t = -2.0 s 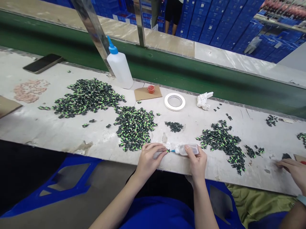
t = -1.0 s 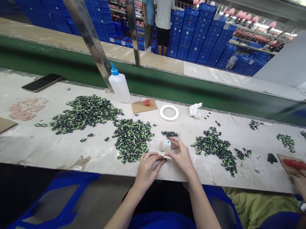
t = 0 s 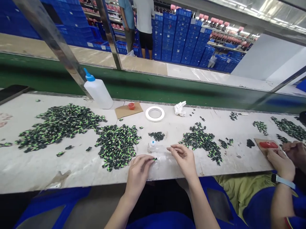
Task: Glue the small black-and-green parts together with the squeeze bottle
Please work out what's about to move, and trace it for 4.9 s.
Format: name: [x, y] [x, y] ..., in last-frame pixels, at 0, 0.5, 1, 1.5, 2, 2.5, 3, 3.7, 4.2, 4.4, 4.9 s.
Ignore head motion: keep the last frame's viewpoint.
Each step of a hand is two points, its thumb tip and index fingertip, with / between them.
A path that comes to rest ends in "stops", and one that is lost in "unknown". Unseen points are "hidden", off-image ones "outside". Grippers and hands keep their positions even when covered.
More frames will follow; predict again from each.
small clear glue bottle with blue nozzle: [153, 146] [153, 146] [153, 146] [153, 146] [153, 146] [153, 145] [171, 147] [170, 153] stops
small black-and-green part: [156, 159] [161, 157] [162, 158] [165, 164] [171, 160] hidden hidden hidden hidden hidden hidden
left hand: [151, 160]/[154, 159] [158, 159]/[161, 156] [160, 160]/[161, 159] [162, 165]/[165, 164] [162, 168]/[164, 159] [134, 141]/[141, 141] [141, 145]/[142, 149] [150, 160]/[154, 157] stops
right hand: [170, 148]/[170, 149] [165, 156]/[164, 159] [164, 159]/[163, 162] [166, 166]/[166, 158] [176, 160]/[174, 157] [153, 150]/[158, 139] [166, 152]/[172, 149] [171, 149]/[172, 154] stops

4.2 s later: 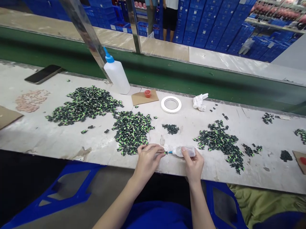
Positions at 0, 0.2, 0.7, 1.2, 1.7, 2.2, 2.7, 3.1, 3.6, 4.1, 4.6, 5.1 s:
small clear glue bottle with blue nozzle: [183, 151] [183, 151] [185, 151] [184, 152] [188, 147] [169, 140] stops
small black-and-green part: [166, 153] [166, 152] [166, 152] [166, 153] [165, 152] [163, 153] [163, 152] [171, 154] [173, 157] [175, 164] hidden hidden
left hand: [162, 152]/[164, 152] [162, 153]/[164, 152] [162, 152]/[164, 153] [162, 152]/[164, 153] [162, 152]/[166, 151] [158, 153]/[162, 153] [158, 153]/[162, 151] [165, 155]/[170, 152] [170, 159]/[174, 157] [173, 166]/[177, 164] [156, 150]/[160, 145] [139, 143]/[150, 144]
right hand: [183, 148]/[184, 155] [183, 148]/[184, 154] [184, 147]/[185, 155] [183, 148]/[184, 155] [184, 149]/[191, 147] [177, 144]/[174, 133] [182, 131]/[178, 131] [174, 155]/[172, 154] [177, 161]/[175, 162] [175, 167]/[179, 160] [209, 151]/[208, 149] [164, 145]/[168, 136]

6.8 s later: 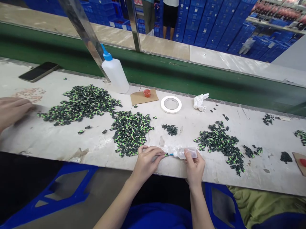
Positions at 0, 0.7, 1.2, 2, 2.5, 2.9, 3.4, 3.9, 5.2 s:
small clear glue bottle with blue nozzle: [185, 153] [186, 154] [186, 155] [169, 143] [169, 143] [169, 143] [169, 143] [169, 143] [179, 149]
small black-and-green part: [167, 155] [167, 155] [167, 155] [163, 156] [164, 156] [169, 159] [170, 162] [174, 167] hidden
left hand: [164, 153]/[164, 155] [164, 153]/[163, 156] [164, 154]/[164, 156] [161, 158]/[163, 156] [161, 155]/[164, 157] [164, 158]/[168, 157] [166, 163]/[171, 163] [172, 169]/[176, 168] [141, 131]/[149, 134]
right hand: [186, 150]/[185, 155] [187, 150]/[186, 156] [187, 150]/[186, 157] [170, 150]/[173, 135] [179, 132]/[176, 132] [174, 160]/[170, 154] [171, 164]/[170, 163] [174, 169]/[176, 160] [172, 151]/[179, 147]

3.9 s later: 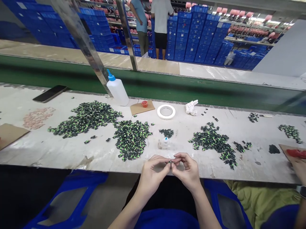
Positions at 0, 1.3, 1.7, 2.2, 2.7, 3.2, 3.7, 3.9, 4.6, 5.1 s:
small clear glue bottle with blue nozzle: [165, 142] [174, 147] [196, 150] [189, 151] [180, 151] [179, 151] [179, 151] [179, 151] [180, 151] [172, 143]
left hand: [170, 164]/[172, 162] [141, 136]/[148, 138] [156, 148]/[165, 152] [161, 155]/[161, 154] [161, 154]/[163, 156] [162, 153]/[162, 156] [162, 154]/[162, 155] stops
right hand: [172, 164]/[173, 157] [169, 149]/[175, 146] [197, 150]/[193, 147] [189, 148]/[188, 153] [179, 146]/[180, 153] [178, 146]/[180, 153] [178, 146]/[180, 153] [178, 146]/[180, 154] [179, 146]/[181, 154] [168, 146]/[175, 142]

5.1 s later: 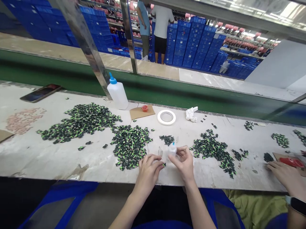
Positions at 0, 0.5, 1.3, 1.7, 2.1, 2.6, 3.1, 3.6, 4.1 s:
small clear glue bottle with blue nozzle: [173, 151] [165, 152] [165, 152] [165, 152] [165, 152] [165, 152] [165, 152] [165, 152] [172, 152]
small black-and-green part: [164, 164] [156, 166] [166, 164] [171, 166] [173, 168] [174, 171] [179, 172] hidden hidden
left hand: [160, 164]/[163, 165] [152, 167]/[156, 166] [163, 168]/[167, 165] [167, 170]/[173, 166] [169, 169]/[176, 168] [172, 173]/[176, 171] [177, 174]/[180, 173] [147, 153]/[149, 150] [145, 150]/[151, 150]
right hand: [169, 155]/[176, 151] [175, 144]/[172, 142] [175, 161]/[172, 159] [174, 167]/[170, 162] [175, 171]/[171, 167] [176, 173]/[177, 163] [178, 174]/[178, 164] [190, 156]/[194, 148] [166, 156]/[170, 151]

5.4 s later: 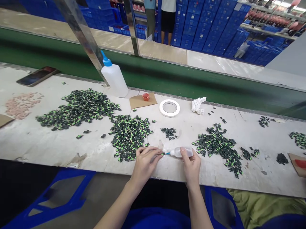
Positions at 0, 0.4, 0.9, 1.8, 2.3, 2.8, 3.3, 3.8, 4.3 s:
small clear glue bottle with blue nozzle: [181, 152] [180, 152] [181, 152] [176, 147] [168, 145] stops
small black-and-green part: [164, 153] [164, 153] [164, 154] [164, 155] [161, 156] [167, 156] [173, 162] [176, 167] hidden
left hand: [161, 153]/[163, 153] [160, 153]/[162, 153] [161, 153]/[162, 153] [159, 154]/[163, 155] [156, 156]/[160, 155] [163, 158]/[167, 155] [168, 162]/[173, 162] [173, 168]/[178, 167] [153, 148]/[152, 138]
right hand: [182, 148]/[181, 153] [181, 148]/[181, 154] [182, 148]/[182, 154] [170, 150]/[180, 143] [179, 134]/[178, 136] [180, 154]/[177, 154] [175, 166]/[171, 164] [178, 170]/[180, 161] [207, 157]/[206, 155]

